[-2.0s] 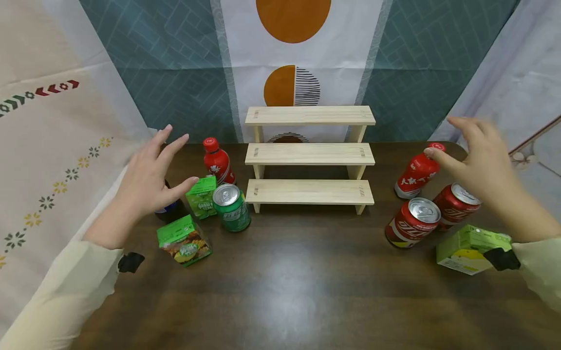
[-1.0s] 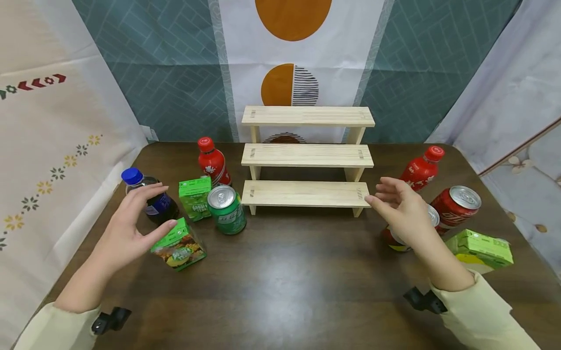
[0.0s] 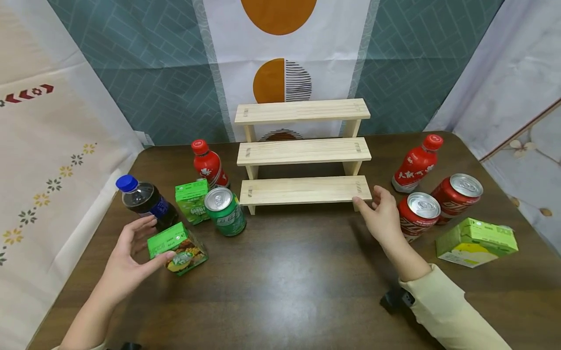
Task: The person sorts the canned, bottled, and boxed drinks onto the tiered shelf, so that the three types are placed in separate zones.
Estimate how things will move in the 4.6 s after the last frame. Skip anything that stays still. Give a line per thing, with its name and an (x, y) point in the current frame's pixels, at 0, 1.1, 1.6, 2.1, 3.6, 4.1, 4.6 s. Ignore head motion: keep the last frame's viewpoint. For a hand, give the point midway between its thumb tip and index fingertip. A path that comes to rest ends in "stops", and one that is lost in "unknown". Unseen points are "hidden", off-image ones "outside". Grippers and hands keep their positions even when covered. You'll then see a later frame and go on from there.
green pineapple juice carton: (179, 250) (179, 248) (179, 247) (179, 248) (168, 233) (169, 184) (193, 123)
left hand: (159, 236) (166, 244) (166, 245) (168, 249) (155, 233) (157, 181) (179, 117)

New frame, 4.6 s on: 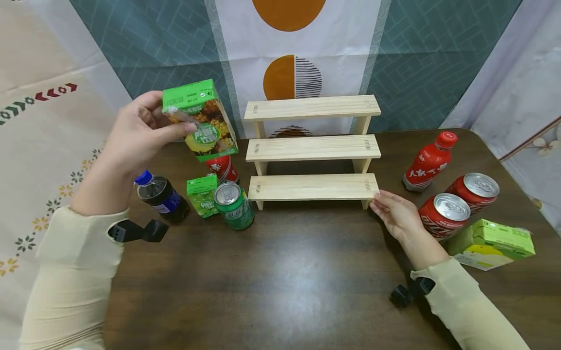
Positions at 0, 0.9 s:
green pineapple juice carton: (201, 121) (240, 70)
left hand: (188, 115) (230, 57)

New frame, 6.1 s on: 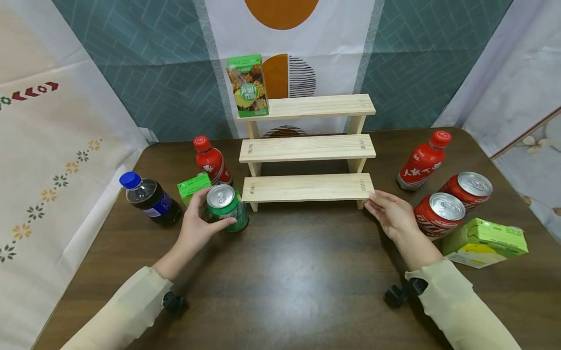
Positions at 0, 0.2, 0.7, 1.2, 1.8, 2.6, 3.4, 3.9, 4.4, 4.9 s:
green soda can: (228, 208) (227, 208) (226, 206) (214, 174) (219, 133) (238, 123) (249, 129) stops
left hand: (221, 204) (220, 203) (217, 200) (206, 166) (212, 123) (230, 112) (243, 117) (245, 117) (246, 118) (226, 131)

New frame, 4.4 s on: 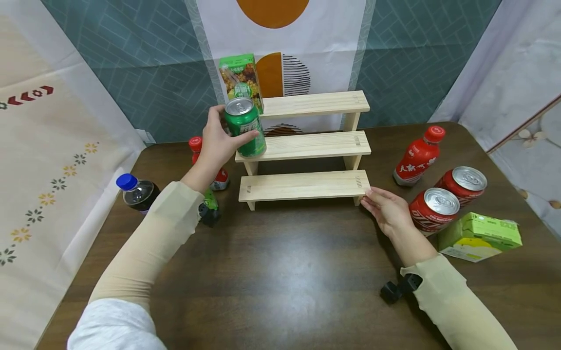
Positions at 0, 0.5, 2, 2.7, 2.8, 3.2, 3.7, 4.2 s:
green grape juice carton: (210, 199) (210, 199) (195, 198) (196, 198) (196, 200) (200, 197) (204, 184) (243, 132)
left hand: (240, 118) (220, 131) (184, 188) (187, 192) (186, 192) (186, 187) (189, 168) (226, 97)

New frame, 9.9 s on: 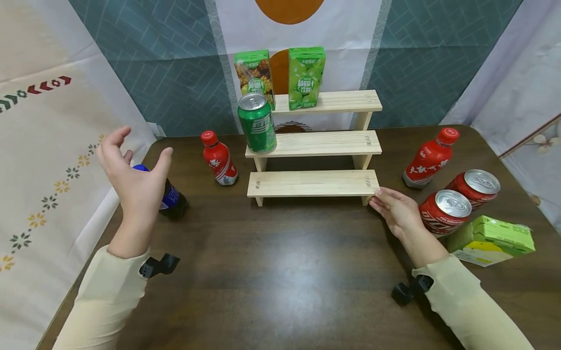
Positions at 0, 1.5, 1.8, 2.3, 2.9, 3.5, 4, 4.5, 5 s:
cola bottle with blue cap: (167, 195) (159, 191) (160, 191) (157, 190) (170, 171) (227, 159) (256, 159) (262, 161) (265, 160)
left hand: (144, 136) (155, 194) (158, 192) (158, 191) (176, 171) (229, 160) (253, 160) (260, 163) (262, 163)

